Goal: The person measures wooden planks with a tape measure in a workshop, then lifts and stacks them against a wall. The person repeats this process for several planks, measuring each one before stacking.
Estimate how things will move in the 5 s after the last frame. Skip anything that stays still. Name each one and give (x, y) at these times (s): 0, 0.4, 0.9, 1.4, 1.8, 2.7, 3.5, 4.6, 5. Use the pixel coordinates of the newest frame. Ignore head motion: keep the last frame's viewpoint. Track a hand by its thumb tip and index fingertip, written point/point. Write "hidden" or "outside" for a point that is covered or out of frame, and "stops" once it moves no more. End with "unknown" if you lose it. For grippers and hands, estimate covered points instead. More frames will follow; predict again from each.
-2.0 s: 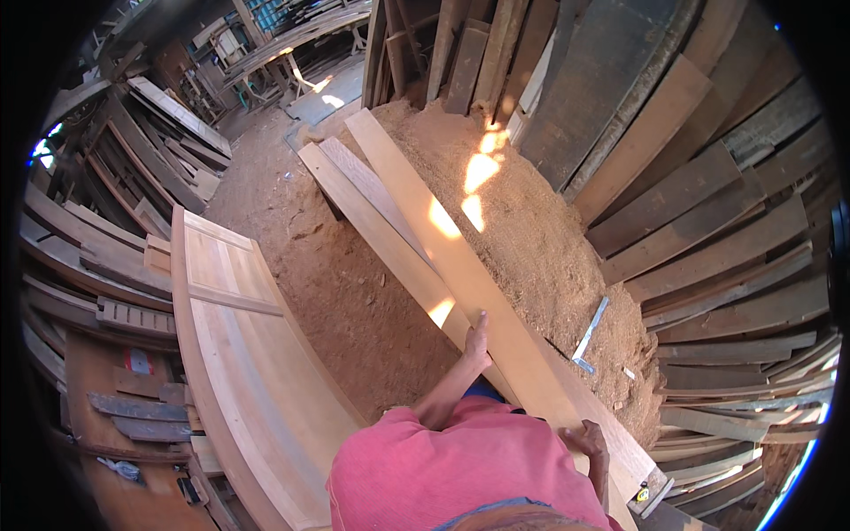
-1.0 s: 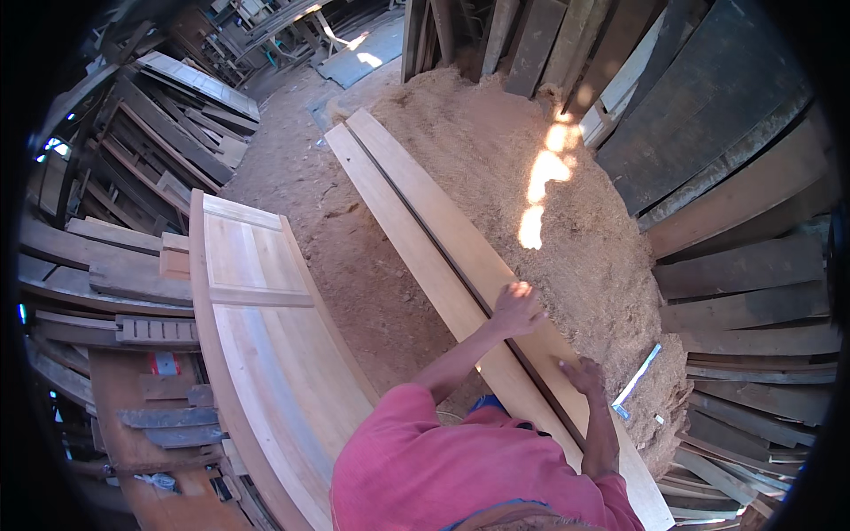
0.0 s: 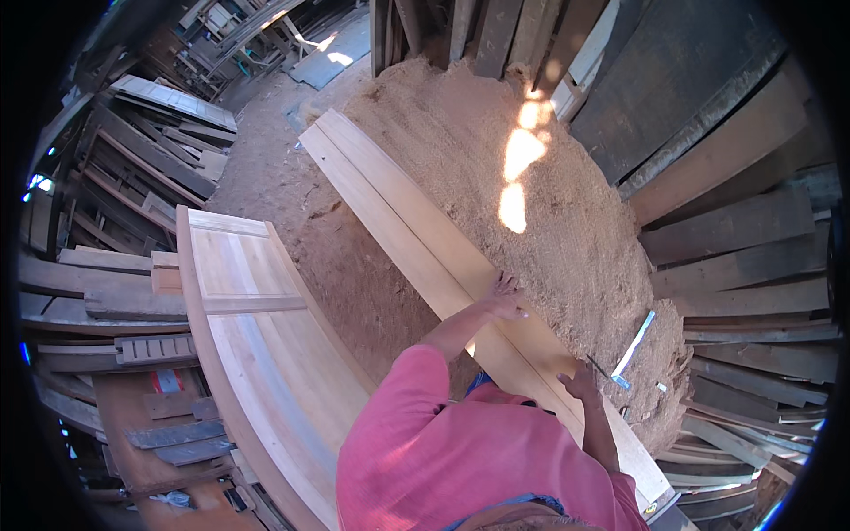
long light wooden plank: (470, 271) (481, 286) (544, 357) stops
yellow and black tape measure: (651, 508) (651, 508) (651, 508) (651, 508) (650, 506) (651, 524) (619, 507) (610, 512) (594, 515)
left hand: (523, 316)/(522, 290) (522, 355)/(533, 309) (523, 366)/(552, 331) (529, 369)/(556, 333) (547, 428)/(566, 394) (570, 442)/(579, 413) (604, 497)/(608, 493) (590, 447)/(632, 430) (596, 441)/(635, 423)
right hand: (558, 380)/(580, 361) (553, 382)/(577, 363) (594, 413)/(611, 413) (606, 490)/(610, 498) (646, 503)/(649, 510) (652, 530)/(657, 516) (624, 507)/(625, 485) (608, 506)/(606, 506) (594, 508)/(594, 508)

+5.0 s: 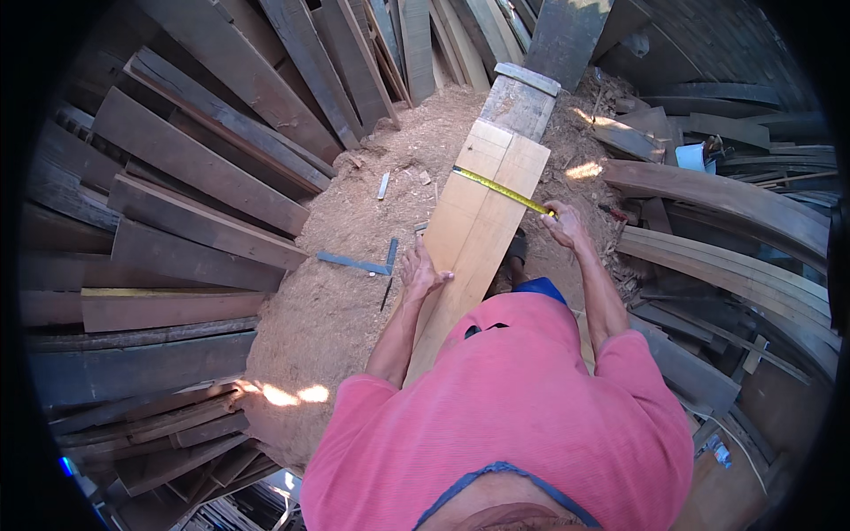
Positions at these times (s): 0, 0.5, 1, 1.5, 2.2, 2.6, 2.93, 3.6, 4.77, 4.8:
yellow and black tape measure: (552, 214) (556, 217) (557, 219) (549, 214) (558, 222) (559, 223) (556, 225) (522, 255) (468, 372) (463, 378)
left hand: (450, 277)/(415, 235) (449, 278)/(415, 238) (448, 278)/(415, 239) (449, 276)/(417, 243) (449, 276)/(417, 244) (448, 275)/(415, 243) (450, 272)/(417, 239) (459, 346)/(418, 331) (388, 411)/(356, 389) (386, 415)/(357, 392)
right hand: (543, 218)/(548, 207) (547, 222)/(550, 209) (547, 223)/(552, 210) (540, 218)/(544, 208) (551, 227)/(554, 215) (550, 227)/(554, 215) (548, 226)/(551, 216) (520, 246)/(519, 240) (474, 357)/(475, 349) (468, 365)/(470, 357)

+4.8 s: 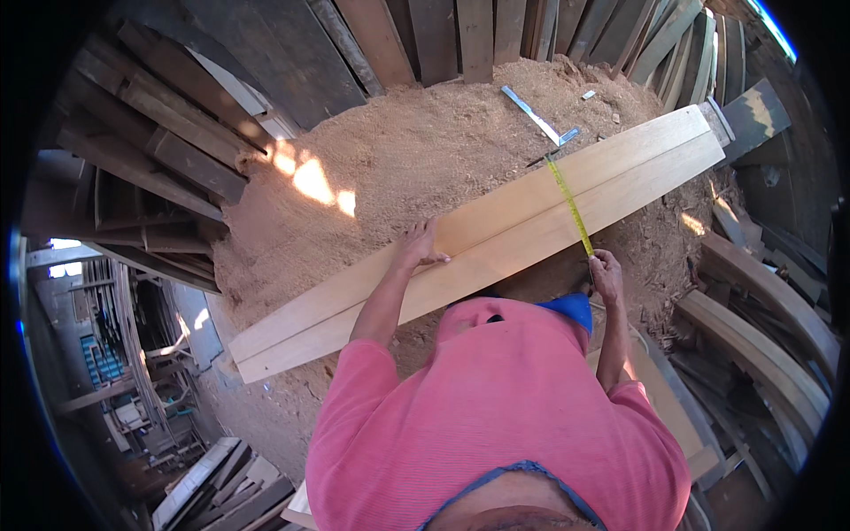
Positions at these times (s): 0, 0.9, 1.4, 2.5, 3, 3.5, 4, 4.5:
yellow and black tape measure: (592, 258) (559, 269) (552, 284) (549, 283) (542, 271) (503, 222) (432, 250) (329, 263)
left hand: (446, 264)/(434, 217) (443, 253)/(426, 217) (440, 253)/(423, 218) (438, 253)/(421, 218) (441, 253)/(424, 216) (440, 271)/(410, 253) (342, 322)/(335, 333) (294, 303)/(274, 297)
right hand: (592, 255)/(592, 252) (554, 270)/(561, 266) (543, 280)/(553, 276) (540, 282)/(553, 275) (536, 270)/(545, 265) (498, 228)/(500, 219) (429, 258)/(427, 249) (327, 271)/(330, 260)

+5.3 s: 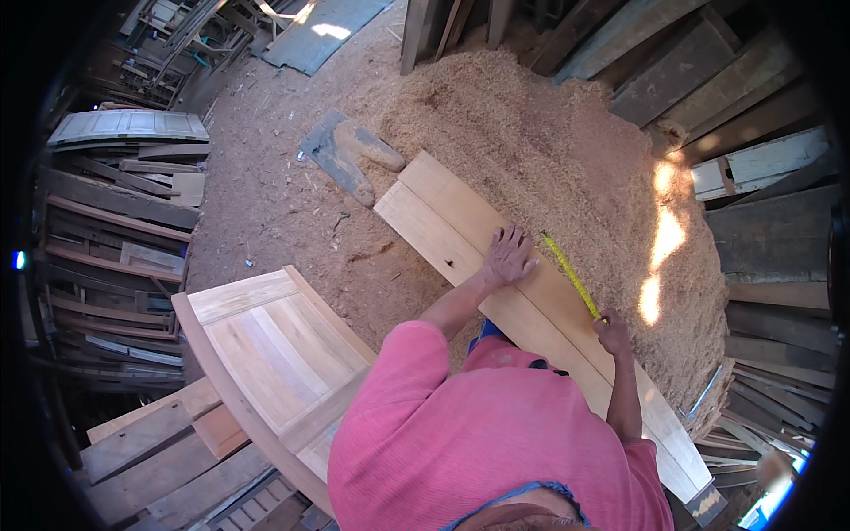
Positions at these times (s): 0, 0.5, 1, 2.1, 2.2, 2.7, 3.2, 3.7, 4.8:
yellow and black tape measure: (602, 321) (564, 220) (480, 157) (471, 151) (471, 151) (470, 150) (478, 163) (609, 297) (589, 436)
left hand: (534, 262)/(526, 238) (538, 259)/(529, 241) (542, 256)/(535, 248) (541, 260)/(533, 249) (541, 259)/(532, 249) (541, 260)/(533, 248) (539, 257)/(531, 247) (531, 252)/(524, 230) (547, 318)/(558, 286)
right hand: (597, 321)/(602, 318) (561, 227)/(558, 214) (482, 162)/(475, 155) (476, 152)/(463, 151) (476, 152)/(463, 151) (475, 151)/(463, 151) (480, 170)/(473, 163) (603, 296)/(604, 291) (591, 437)/(591, 436)

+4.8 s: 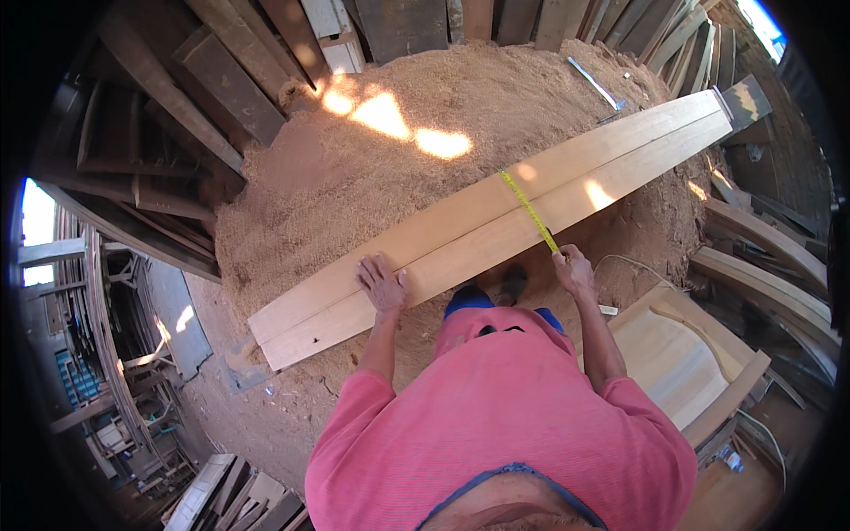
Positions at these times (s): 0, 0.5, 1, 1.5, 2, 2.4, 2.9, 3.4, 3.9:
yellow and black tape measure: (559, 255) (549, 265) (596, 259) (624, 214) (628, 226) (628, 226) (652, 256) stops
left hand: (404, 270)/(375, 252) (445, 246)/(425, 204) (451, 242)/(432, 202) (496, 217)/(473, 182) (511, 208)/(492, 173) stops
right hand: (557, 255)/(563, 251) (545, 262)/(553, 260) (591, 253)/(597, 252) (618, 214)/(624, 211) (623, 222)/(627, 219) (623, 223)/(626, 220) (648, 251)/(648, 249) stops

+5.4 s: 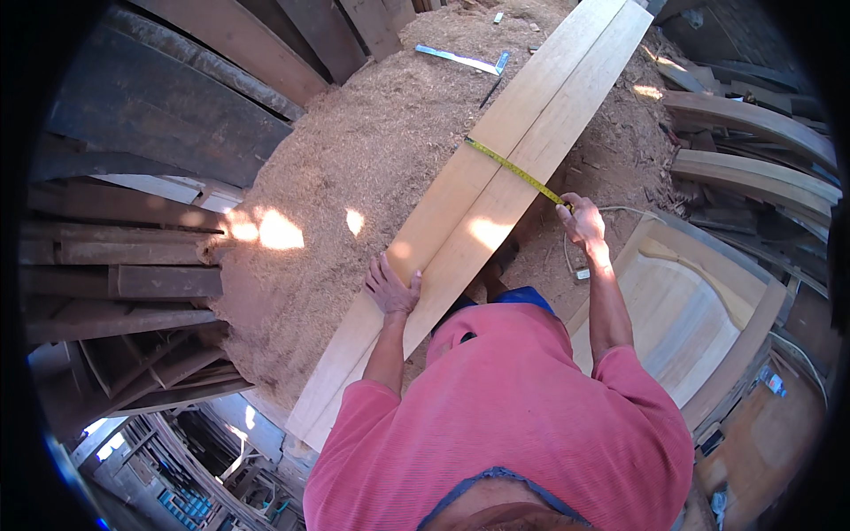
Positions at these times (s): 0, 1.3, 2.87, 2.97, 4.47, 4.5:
yellow and black tape measure: (567, 207) hidden (621, 151) (628, 135) (599, 8) (597, 7)
left hand: (417, 273)/(381, 254) (420, 267)/(384, 248) (599, 143)/(598, 153) (619, 128)/(619, 137) (605, 109)/(580, 64) (605, 110)/(580, 65)
right hand: (560, 208)/(566, 198) (538, 306)/(539, 310) (628, 152)/(624, 133) (631, 134)/(629, 111) (596, 7)/(600, 12) (593, 6)/(598, 11)

